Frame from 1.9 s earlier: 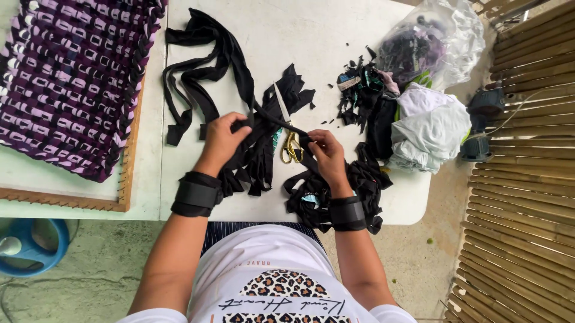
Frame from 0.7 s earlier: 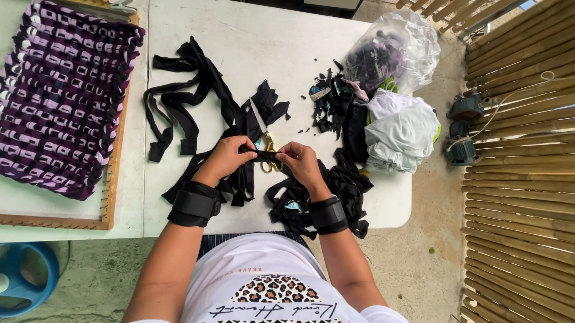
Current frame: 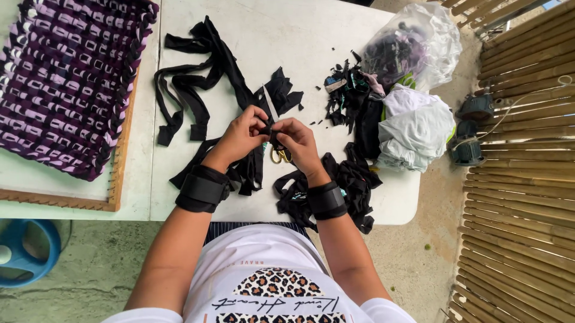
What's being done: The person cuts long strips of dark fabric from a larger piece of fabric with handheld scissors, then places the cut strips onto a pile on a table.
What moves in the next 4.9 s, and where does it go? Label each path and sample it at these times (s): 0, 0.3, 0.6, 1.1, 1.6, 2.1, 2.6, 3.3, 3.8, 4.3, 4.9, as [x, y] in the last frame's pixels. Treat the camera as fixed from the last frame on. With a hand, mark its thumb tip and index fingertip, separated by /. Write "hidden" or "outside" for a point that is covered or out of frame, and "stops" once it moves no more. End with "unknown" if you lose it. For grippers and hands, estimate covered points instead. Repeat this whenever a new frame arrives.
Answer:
long black fabric strip: [243, 93] [243, 92] [246, 93] [245, 90] [246, 88] [244, 87] [242, 88] [244, 102] [246, 105] [248, 104] [252, 101]
left hand: [267, 138]/[264, 119] [260, 129]/[262, 117] [266, 137]/[260, 119] [268, 129]/[263, 114] [271, 133]/[266, 113] [271, 128]/[268, 109] [272, 133]/[268, 110] [267, 141]/[266, 140] [266, 143]/[265, 140] [266, 140]/[266, 137] [269, 131]/[269, 129]
right hand: [279, 136]/[275, 133] [267, 133]/[273, 111] [268, 135]/[266, 124] [274, 131]/[276, 131] [276, 131]/[274, 126] [281, 128]/[279, 129] [273, 134]/[276, 126] [272, 142]/[272, 138] [269, 145]/[272, 142] [271, 142]/[275, 139] [269, 137]/[272, 138]

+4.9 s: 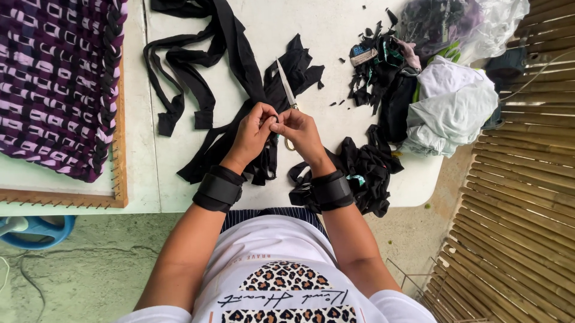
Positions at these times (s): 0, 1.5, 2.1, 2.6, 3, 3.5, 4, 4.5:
gold-handled scissors: [293, 103] [293, 103] [293, 103] [293, 103] [295, 111] [296, 96] [289, 88] [305, 111]
long black fabric strip: [252, 81] [250, 80] [252, 82] [251, 84] [252, 82] [252, 80] [248, 84] [244, 70]
left hand: [273, 118]/[273, 115] [276, 131]/[276, 119] [277, 134]/[278, 127] [272, 125]/[269, 123] [267, 116]/[264, 115] [270, 117]/[268, 114] [275, 125]/[275, 121] [277, 98]/[276, 96]
right hand: [274, 124]/[276, 123] [279, 128]/[281, 127] [279, 129]/[280, 129] [292, 126]/[291, 123] [295, 142]/[301, 132] [298, 133]/[306, 105] [280, 127]/[293, 89] [299, 146]/[310, 111]

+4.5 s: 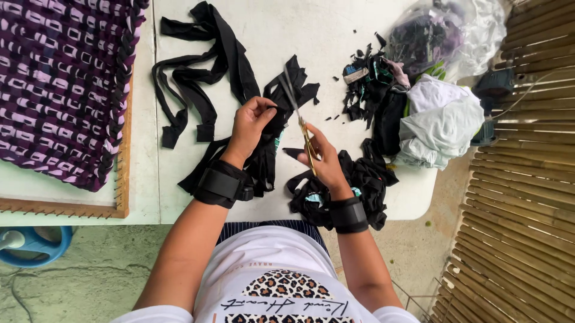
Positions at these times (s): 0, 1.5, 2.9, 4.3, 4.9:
gold-handled scissors: [301, 121] [312, 129] [315, 98] [295, 97] [287, 135]
long black fabric strip: [244, 85] [249, 88] [256, 91] [253, 92] [249, 83]
left hand: [275, 111]/[275, 109] [304, 106]/[303, 105] [294, 135]/[291, 127] [277, 134]/[275, 129] [267, 113]/[265, 112]
right hand: [297, 155]/[306, 123] [303, 160]/[313, 135] [299, 125]/[310, 105] [281, 130]/[297, 101] [284, 169]/[293, 136]

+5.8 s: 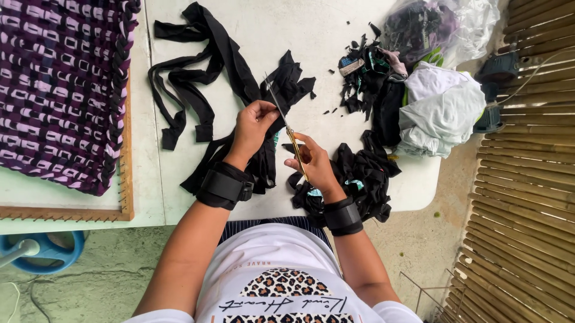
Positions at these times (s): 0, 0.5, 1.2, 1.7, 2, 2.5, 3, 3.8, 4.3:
gold-handled scissors: [287, 128] [301, 128] [332, 127] [346, 130] [331, 122] [337, 118] [328, 121] stops
long black fabric strip: [245, 85] [247, 90] [243, 97] [245, 96] [244, 97] [242, 90] [252, 97] [257, 137] [256, 134]
left hand: [277, 112]/[277, 111] [285, 113]/[284, 114] [271, 130]/[267, 129] [270, 130]/[266, 130] [272, 133]/[269, 131] [278, 128]/[276, 126] [308, 140]/[300, 109] [209, 178]/[201, 186] [212, 137]/[201, 137]
right hand: [284, 163]/[291, 136] [291, 159]/[299, 138] [317, 145]/[326, 137] [329, 146]/[340, 138] [315, 139]/[330, 127] [326, 141]/[341, 119] [307, 123]/[303, 122] [328, 79]/[323, 87] [288, 103]/[291, 93]

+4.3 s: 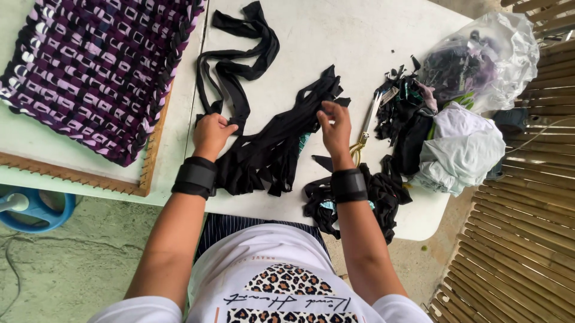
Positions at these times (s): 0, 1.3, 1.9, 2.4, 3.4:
long black fabric strip: [224, 70] [272, 109] [278, 106] [276, 111] [277, 115]
left hand: [236, 126]/[225, 124] [281, 130]/[279, 126] [277, 129]/[280, 124] [302, 145]/[299, 131] [303, 146]/[307, 143]
right hand: [319, 112]/[324, 103] [295, 135]/[300, 133] [292, 139]/[297, 131] [300, 132]/[302, 131] [311, 137]/[311, 139]

